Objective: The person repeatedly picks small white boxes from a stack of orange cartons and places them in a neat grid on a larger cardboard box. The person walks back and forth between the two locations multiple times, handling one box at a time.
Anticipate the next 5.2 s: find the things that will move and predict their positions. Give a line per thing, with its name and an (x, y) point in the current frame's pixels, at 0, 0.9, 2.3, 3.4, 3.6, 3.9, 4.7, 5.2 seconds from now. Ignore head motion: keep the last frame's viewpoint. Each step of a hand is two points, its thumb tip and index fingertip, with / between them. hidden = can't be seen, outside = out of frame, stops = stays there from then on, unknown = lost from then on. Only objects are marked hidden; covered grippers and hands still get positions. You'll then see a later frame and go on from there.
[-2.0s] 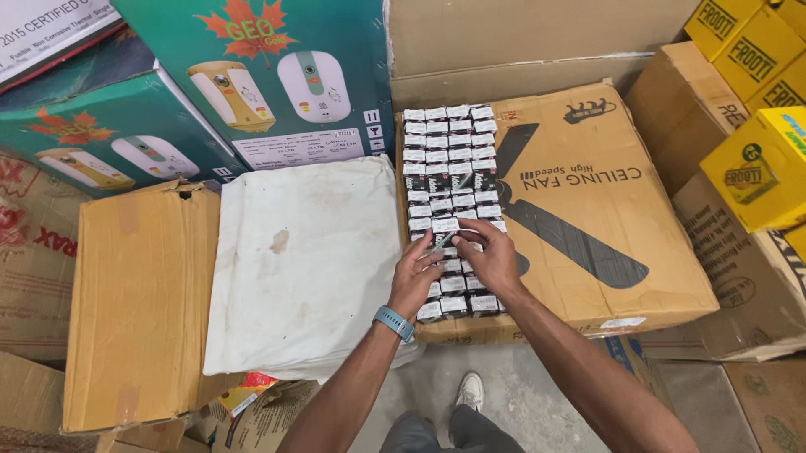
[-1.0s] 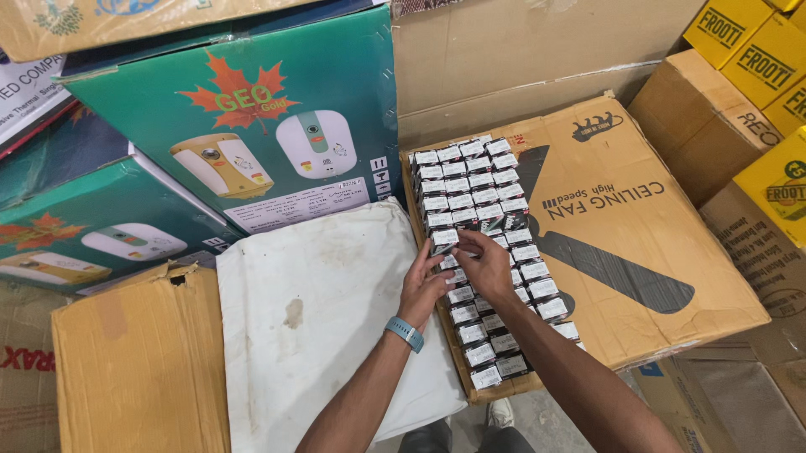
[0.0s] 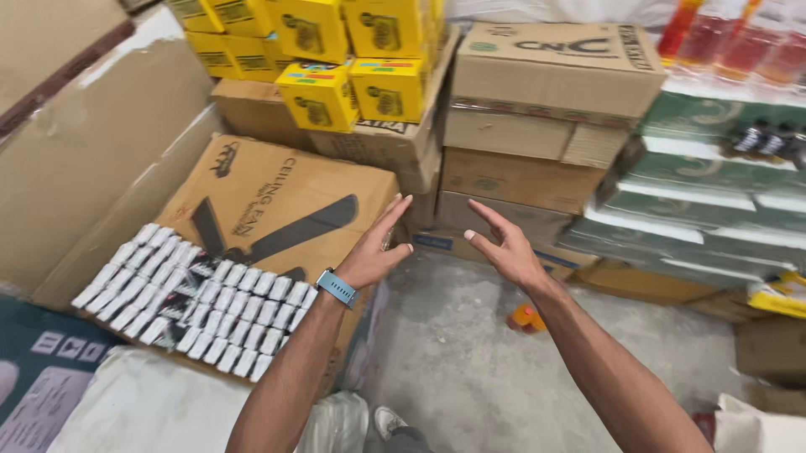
left hand: (409, 250)/(412, 198) outside outside outside outside outside outside outside
right hand: (466, 235)/(469, 201) outside unknown

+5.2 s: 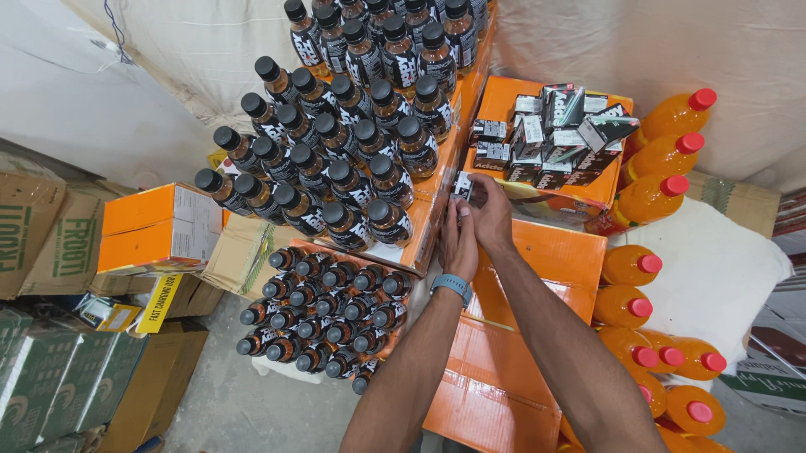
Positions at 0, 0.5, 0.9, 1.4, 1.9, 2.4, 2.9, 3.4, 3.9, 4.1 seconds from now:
small black-and-white Appy drink carton: (463, 187) (463, 191) (482, 214) (481, 262) (358, 328) outside outside outside outside outside
left hand: (465, 206)/(453, 200) (463, 217)/(452, 204) (484, 240)/(466, 217) (482, 281)/(454, 241) (356, 340)/(330, 299) outside outside outside outside outside
right hand: (458, 203)/(468, 176) (458, 205)/(466, 182) (474, 226)/(485, 193) (492, 303)/(500, 253) (378, 347)/(379, 289) outside outside outside outside outside

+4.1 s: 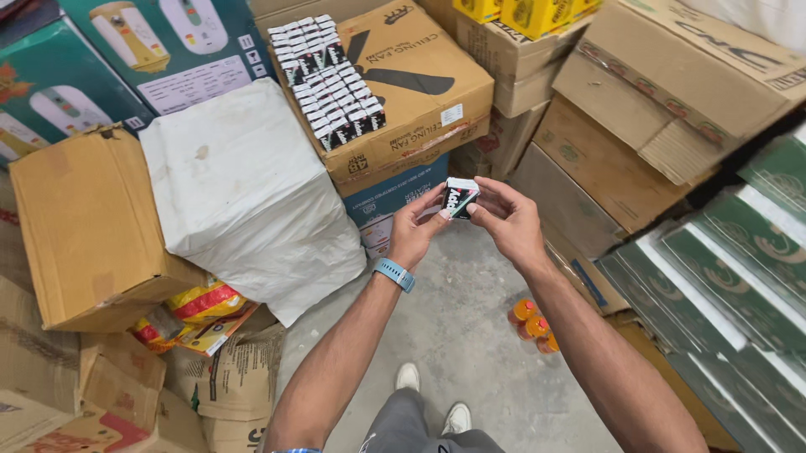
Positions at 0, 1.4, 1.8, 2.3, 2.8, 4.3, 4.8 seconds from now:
small black-and-white Appy drink carton: (460, 199) (326, 81) (317, 71) (309, 72) (312, 74) (312, 74) hidden
left hand: (450, 212)/(442, 182) (323, 93)/(315, 80) (322, 89)/(307, 85) (320, 80)/(315, 81) (318, 82)/(317, 75) (482, 249)/(522, 233) outside
right hand: (469, 209)/(477, 178) (332, 82)/(334, 66) (326, 72)/(321, 55) (323, 78)/(319, 71) (326, 56)/(326, 48) (532, 312)/(578, 305) outside

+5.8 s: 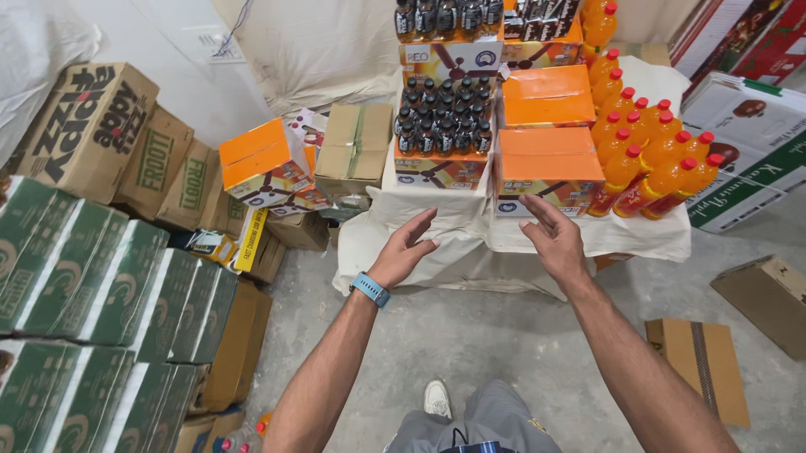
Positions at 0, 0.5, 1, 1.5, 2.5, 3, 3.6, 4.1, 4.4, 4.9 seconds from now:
small black-and-white Appy drink carton: hidden (503, 69) (503, 69) (503, 69) (501, 64) (501, 67) (536, 46) (524, 30) (486, 51) (402, 134)
left hand: (438, 243)/(436, 207) (493, 180)/(494, 149) (540, 125)/(536, 102) (543, 98)/(536, 79) (512, 75)/(501, 80) (512, 65)/(497, 81) (529, 64)/(526, 64) (521, 38)/(508, 30) (487, 59)/(469, 55) (404, 143)/(385, 140)
right hand: (520, 225)/(525, 193) (566, 170)/(573, 141) (600, 107)/(601, 83) (596, 83)/(600, 62) (508, 80)/(511, 66) (503, 77)/(503, 69) (543, 51)/(545, 43) (533, 40)/(527, 19) (501, 61)/(491, 41) (418, 140)/(400, 120)

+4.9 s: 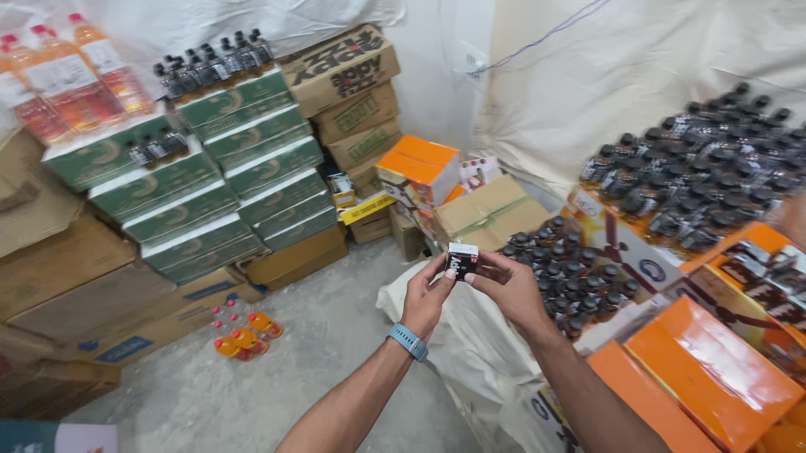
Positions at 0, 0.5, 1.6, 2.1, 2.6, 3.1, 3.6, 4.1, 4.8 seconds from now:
small black-and-white Appy drink carton: (461, 262) (232, 302) outside outside outside outside outside outside outside
left hand: (453, 270)/(449, 251) (230, 314)/(227, 294) outside outside outside outside outside outside outside
right hand: (463, 280)/(473, 250) (239, 319)/(242, 285) outside outside outside outside outside outside outside

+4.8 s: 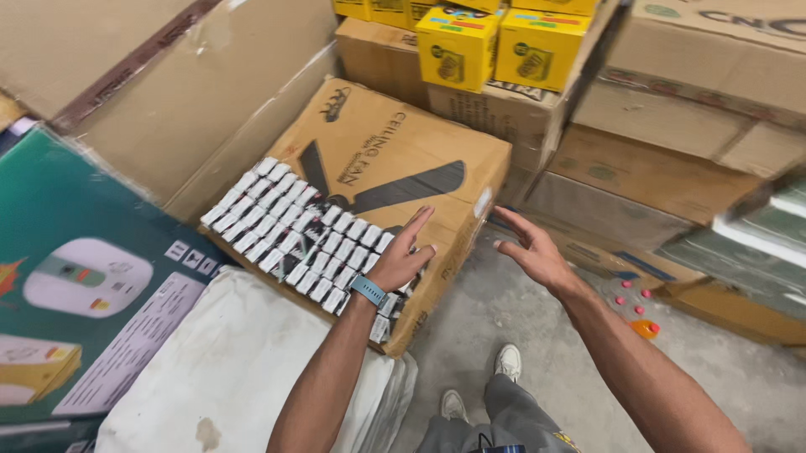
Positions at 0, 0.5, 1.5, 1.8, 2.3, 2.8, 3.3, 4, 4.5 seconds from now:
left hand: (432, 250)/(434, 207) (664, 365)/(707, 324) outside unknown
right hand: (494, 243)/(494, 205) (751, 414)/(773, 365) outside unknown

